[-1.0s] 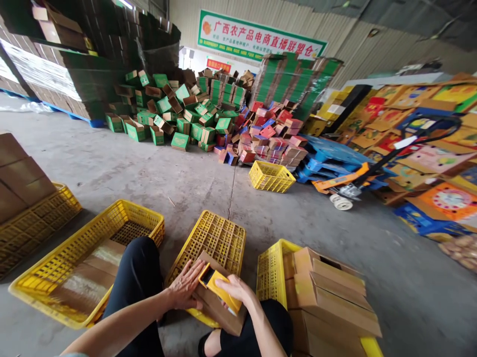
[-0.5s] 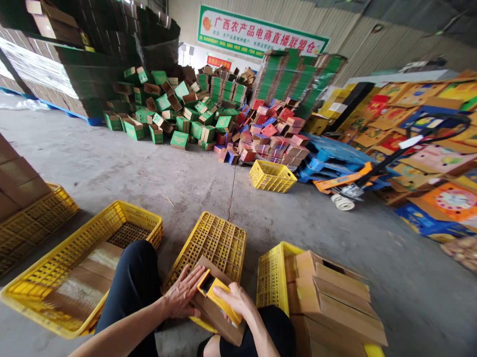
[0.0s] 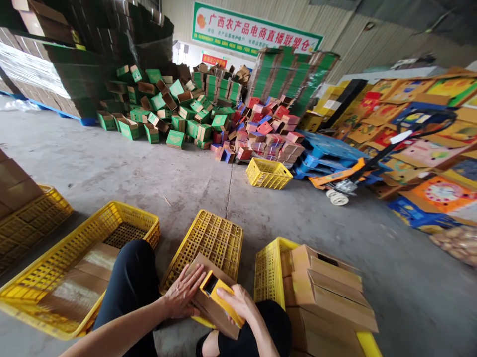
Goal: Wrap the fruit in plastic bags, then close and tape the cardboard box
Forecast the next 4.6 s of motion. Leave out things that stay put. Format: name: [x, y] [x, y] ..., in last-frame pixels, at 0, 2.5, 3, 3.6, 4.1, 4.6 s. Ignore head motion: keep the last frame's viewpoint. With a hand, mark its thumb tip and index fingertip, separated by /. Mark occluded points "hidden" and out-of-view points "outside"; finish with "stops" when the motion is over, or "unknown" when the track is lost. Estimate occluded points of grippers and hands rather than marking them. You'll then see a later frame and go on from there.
brown cardboard box: [212, 296] [201, 287] stops
yellow tape dispenser: [222, 297] [221, 302] [223, 305] [223, 306] [223, 305] [224, 310]
left hand: [199, 319]/[207, 274] [197, 307]/[211, 277] stops
right hand: [219, 288]/[225, 299] [219, 290]/[224, 303] [220, 293]/[225, 306] [221, 295]/[226, 308] stops

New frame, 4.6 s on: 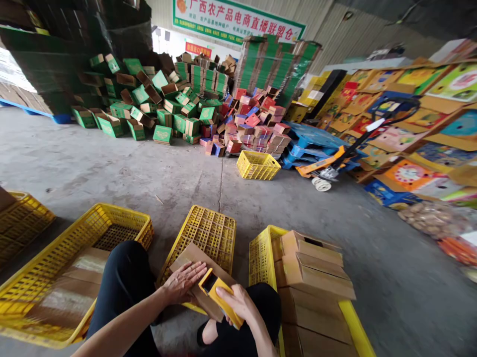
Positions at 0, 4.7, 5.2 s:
brown cardboard box: [201, 279] [185, 271] [183, 262]
yellow tape dispenser: [221, 297] [225, 308] [223, 308]
left hand: [193, 298]/[207, 269] [203, 314]/[212, 285] [195, 302]/[205, 279]
right hand: [218, 285]/[225, 294] [222, 296]/[228, 312] unknown

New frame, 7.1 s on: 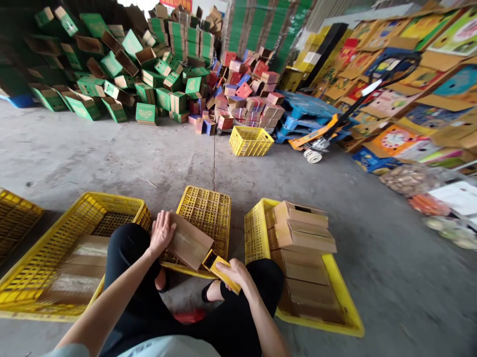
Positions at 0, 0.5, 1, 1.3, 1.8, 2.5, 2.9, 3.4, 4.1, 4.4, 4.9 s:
brown cardboard box: [186, 241] [186, 243] [205, 264] [198, 255] [196, 252] [198, 246] [198, 247] [196, 244] [197, 249] [198, 249] [200, 249]
yellow tape dispenser: [222, 271] [226, 269] [234, 272] [219, 260] [212, 256] [220, 258] [221, 263] [235, 269] [239, 273] stops
left hand: [175, 225]/[171, 215] [172, 217]/[168, 222] [185, 243]/[189, 237] [184, 247]/[194, 230] [184, 265]/[194, 239] [192, 273]/[202, 238] [194, 277]/[205, 239] [192, 275]/[203, 236] [193, 293]/[209, 249] [194, 292]/[210, 250] [204, 284]/[218, 252]
right hand: [218, 262]/[224, 276] [222, 260]/[230, 272] [227, 268]/[241, 275] [215, 252]/[224, 264] [209, 248]/[218, 261] [216, 250]/[225, 260] [217, 254]/[227, 265] [229, 260]/[238, 270] [234, 263]/[244, 274] stops

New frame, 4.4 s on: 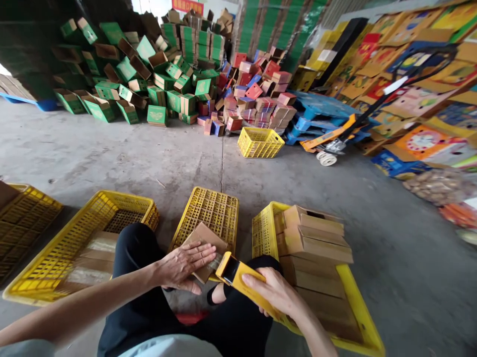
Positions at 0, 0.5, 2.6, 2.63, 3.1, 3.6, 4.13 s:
brown cardboard box: [204, 252] [207, 252] [206, 262] [206, 263] [205, 262] [208, 265] [206, 267]
yellow tape dispenser: [246, 282] [245, 281] [220, 260] [217, 259] [207, 254] [212, 262] [218, 272]
left hand: [200, 296]/[216, 254] [210, 289]/[224, 257] unknown
right hand: [243, 272]/[252, 285] [240, 272]/[251, 282] [216, 251]/[223, 263] [213, 250]/[220, 262] [205, 246]/[211, 260] unknown

